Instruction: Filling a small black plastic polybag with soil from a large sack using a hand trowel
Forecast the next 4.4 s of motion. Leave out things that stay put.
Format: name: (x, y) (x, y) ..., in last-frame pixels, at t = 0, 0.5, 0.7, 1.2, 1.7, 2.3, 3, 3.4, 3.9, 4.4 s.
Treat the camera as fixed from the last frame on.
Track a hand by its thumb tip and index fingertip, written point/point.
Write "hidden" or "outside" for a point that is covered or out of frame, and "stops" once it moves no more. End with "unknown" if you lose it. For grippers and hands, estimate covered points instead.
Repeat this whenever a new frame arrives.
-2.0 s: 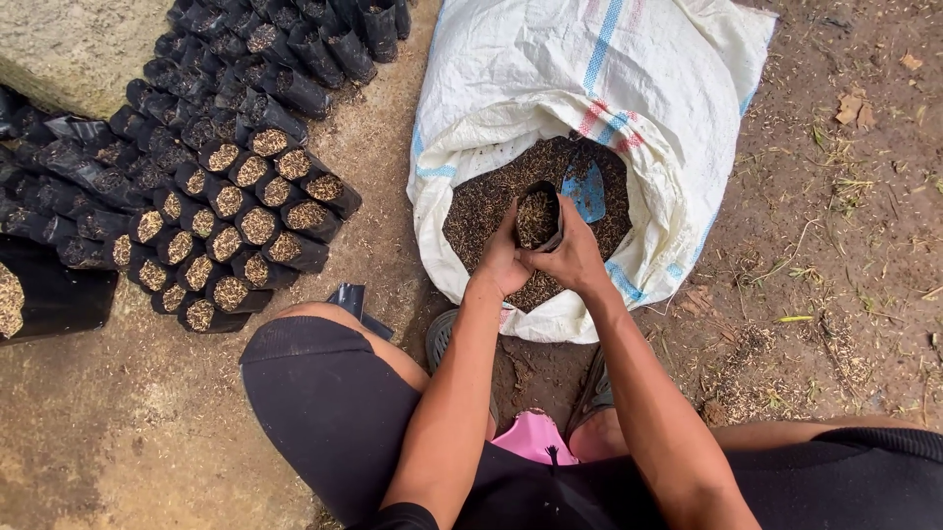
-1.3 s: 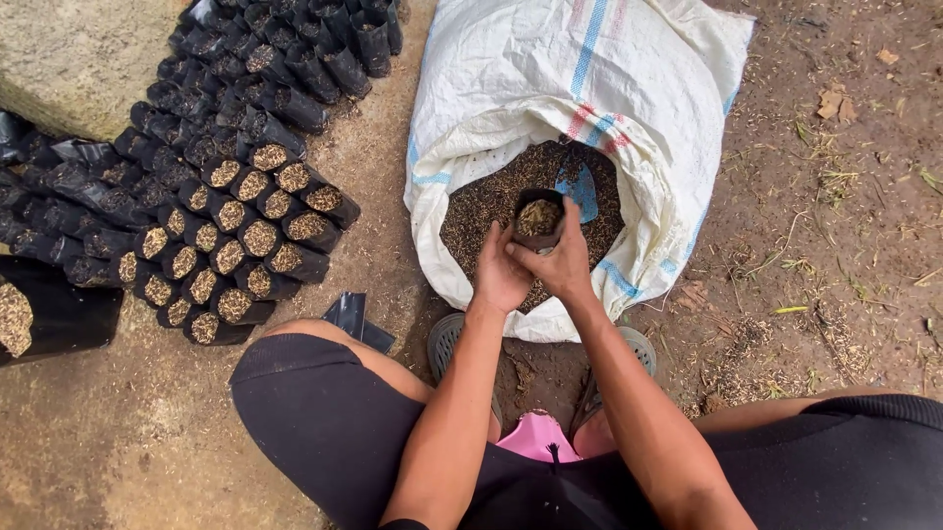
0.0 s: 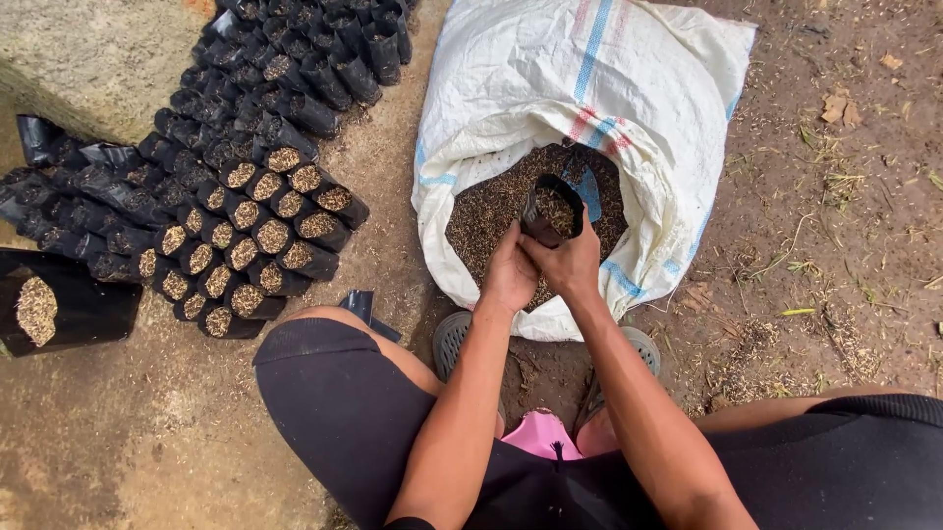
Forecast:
small black polybag with soil: (551, 211) (527, 203) (524, 208) (547, 224) (553, 222) (532, 235) (515, 243) (519, 234) (485, 244) (486, 240)
blue hand trowel: (588, 199) (588, 199) (588, 199) (588, 199) (588, 199) (588, 199) (588, 199) (588, 199) (579, 217) (579, 274)
left hand: (510, 220)/(534, 217) (504, 215)/(524, 214) (500, 216)/(528, 221) (493, 222)/(532, 219) (491, 241)/(522, 245) (509, 221)/(530, 223) (483, 217)/(515, 221) (492, 221)/(510, 219) (461, 244)/(484, 246) (459, 237)/(482, 243)
right hand: (523, 232)/(563, 193) (590, 207)/(601, 178) (543, 253)/(569, 187) (511, 248)/(561, 193) (520, 240)/(558, 204) (505, 263)/(540, 202) (507, 252)/(520, 227) (519, 234)/(523, 205) (567, 264)/(591, 257) (583, 313)/(594, 300)

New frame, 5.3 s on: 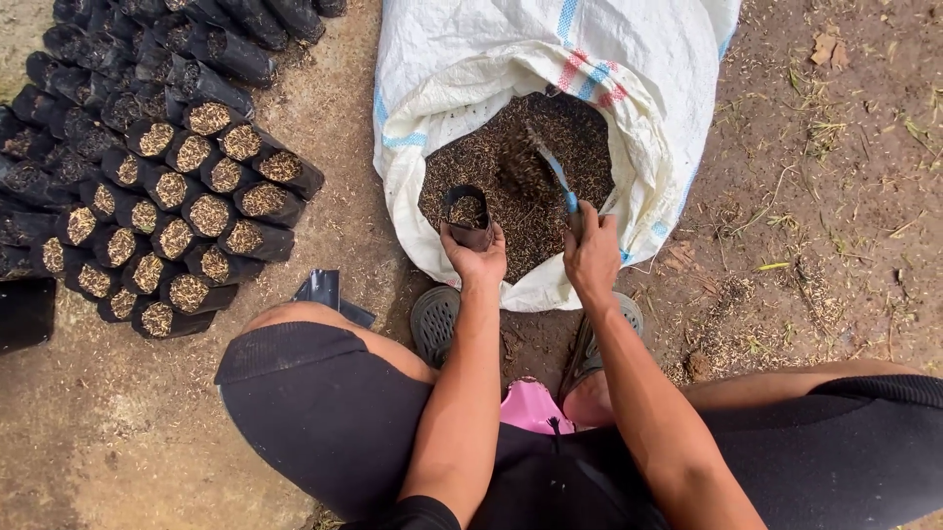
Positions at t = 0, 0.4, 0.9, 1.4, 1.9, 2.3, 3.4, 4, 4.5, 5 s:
small black polybag with soil: (469, 216) (472, 219) (474, 220) (467, 220) (466, 221) (470, 218) (485, 184) (513, 184) stops
blue hand trowel: (563, 184) (585, 198) (590, 182) (566, 218) (542, 186) (591, 209) (591, 177) (598, 174) (597, 167) (615, 141)
left hand: (439, 219)/(462, 223) (443, 221)/(466, 227) (444, 222)/(467, 228) (436, 224)/(459, 226) (442, 224)/(464, 220) (444, 217)/(462, 219) (447, 175)/(463, 188) (487, 175)/(492, 173) (487, 175)/(494, 174) (488, 174)/(501, 173)
right hand: (570, 235)/(580, 207) (562, 229)/(580, 221) (579, 243)/(601, 213) (548, 241)/(563, 235) (541, 244)/(559, 215) (577, 256)/(594, 242) (623, 212)/(628, 196) (655, 190)/(654, 184) (659, 170)/(675, 176) (680, 168)/(713, 152)

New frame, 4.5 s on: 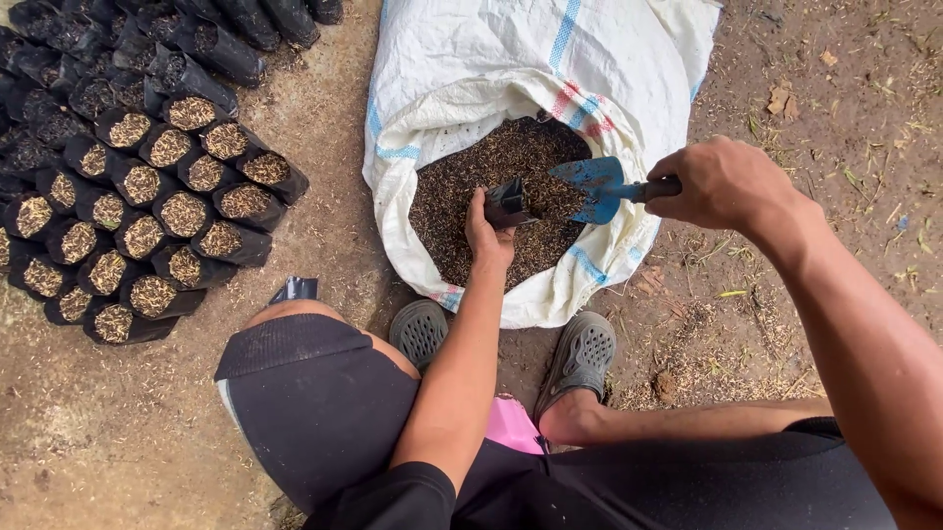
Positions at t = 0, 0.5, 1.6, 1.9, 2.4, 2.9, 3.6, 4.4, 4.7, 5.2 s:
small black polybag with soil: (507, 203) (506, 202) (525, 202) (510, 203) (564, 197) (550, 197) (542, 211) (555, 213) (544, 212) (515, 211)
blue hand trowel: (610, 191) (634, 169) (718, 231) (718, 231) (718, 231) (718, 231) (718, 231) (718, 231) (718, 231) (600, 200)
left hand: (480, 192)/(485, 191) (480, 190)/(491, 191) (492, 193)/(533, 207) (492, 197)/(522, 203) (495, 195)/(523, 189) (507, 202)/(524, 189) (508, 184)/(543, 203) (497, 189)/(529, 218) (505, 196)/(520, 204) (486, 193)/(518, 208)
right hand: (651, 199)/(664, 205) (674, 198)/(703, 186) (515, 254)/(567, 165) (539, 231)/(599, 152) (524, 216)/(566, 174) (521, 214)/(571, 177) (512, 231)/(568, 171) (517, 231)/(562, 187) (514, 229)/(561, 179) (551, 205)/(577, 159)

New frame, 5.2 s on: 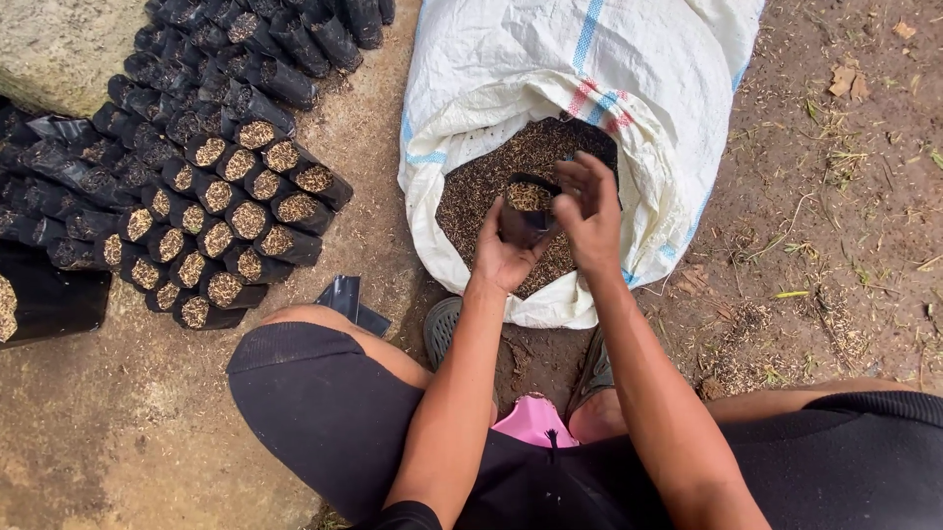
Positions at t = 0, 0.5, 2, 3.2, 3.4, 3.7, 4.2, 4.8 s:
small black polybag with soil: (528, 208) (504, 210) (527, 201) (524, 204) (536, 204) (535, 217) (542, 203) (549, 194)
blue hand trowel: (584, 190) (580, 188) (623, 200) (628, 189) (587, 202) (599, 224) stops
left hand: (497, 191)/(532, 205) (474, 198)/(489, 213) (501, 192)/(510, 201) (500, 206)/(537, 200) (513, 200)/(539, 210) (520, 176)/(517, 208) (523, 166)/(522, 200) (494, 190)/(528, 181)
right hand: (550, 198)/(578, 153) (584, 234)/(601, 221) (653, 225)/(661, 204) (625, 230)/(643, 214) (558, 248)/(584, 189) (507, 238)/(533, 192) (513, 227)/(543, 167) (510, 212)/(562, 172)

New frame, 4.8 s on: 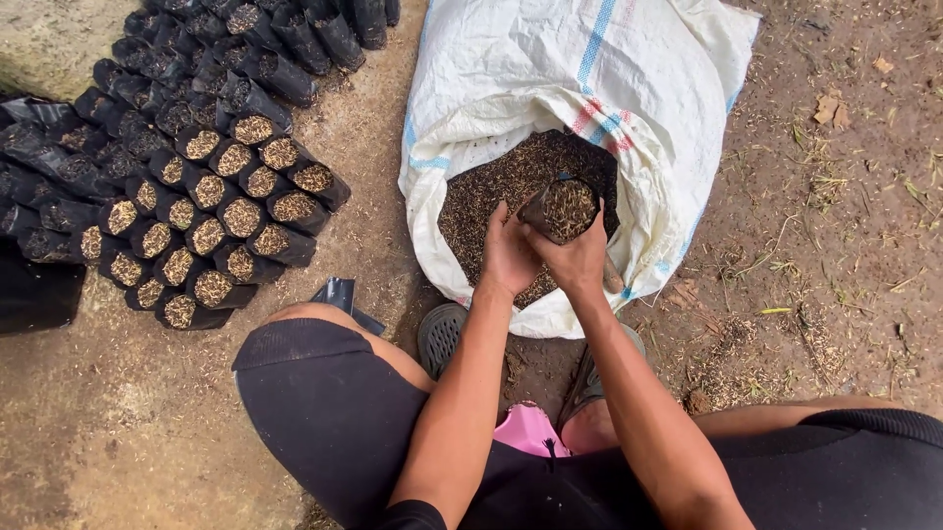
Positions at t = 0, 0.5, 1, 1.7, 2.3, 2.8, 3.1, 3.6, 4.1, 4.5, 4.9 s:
small black polybag with soil: (561, 209) (558, 213) (550, 208) (537, 202) (565, 214) (466, 222) (384, 232) (349, 220) (350, 207) stops
left hand: (506, 202)/(540, 195) (508, 188)/(546, 209) (525, 185)/(539, 220) (506, 212)/(513, 219) (520, 176)/(535, 175) (454, 269)/(443, 220) (393, 255)/(367, 225) (364, 244)/(335, 214) (365, 234)/(344, 221) (368, 232)/(347, 220) (354, 290)/(331, 275)
right hand: (522, 225)/(575, 188) (524, 229)/(570, 197) (521, 225)/(564, 181) (529, 211)/(595, 149) (518, 230)/(530, 218) (445, 253)/(472, 211) (369, 252)/(391, 217) (365, 242)/(361, 203) (354, 228)/(364, 195) (355, 227)/(374, 196) (358, 244)/(365, 213)

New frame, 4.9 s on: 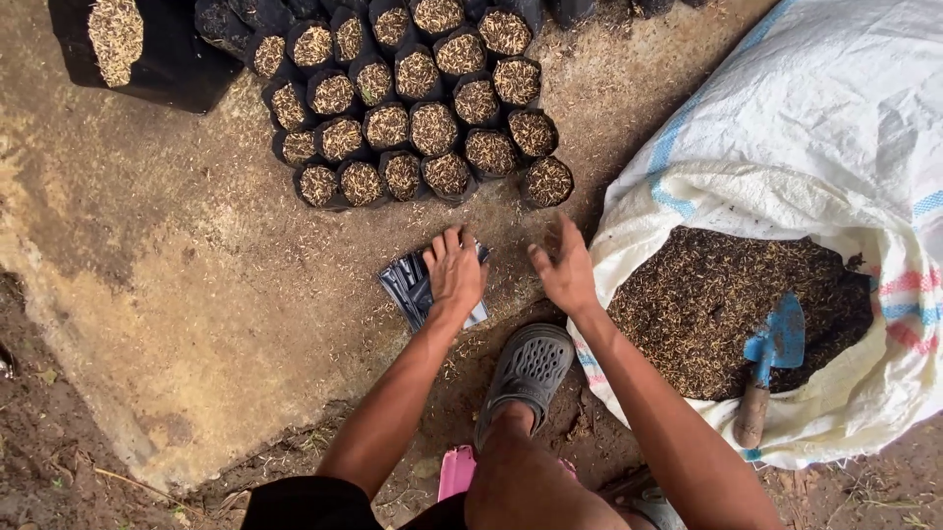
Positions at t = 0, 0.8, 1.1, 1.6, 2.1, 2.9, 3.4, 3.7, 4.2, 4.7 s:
empty flat black polybag: (436, 277) (466, 257) (449, 270) (696, 264) outside outside outside outside (940, 424) outside
left hand: (482, 267)/(470, 236) (442, 232)/(447, 228) (422, 222)/(428, 209) (750, 198)/(743, 178) outside outside outside outside outside outside
right hand: (530, 243)/(553, 209) (473, 257)/(474, 257) (465, 287)/(471, 283) (708, 294)/(714, 273) outside outside outside outside outside outside

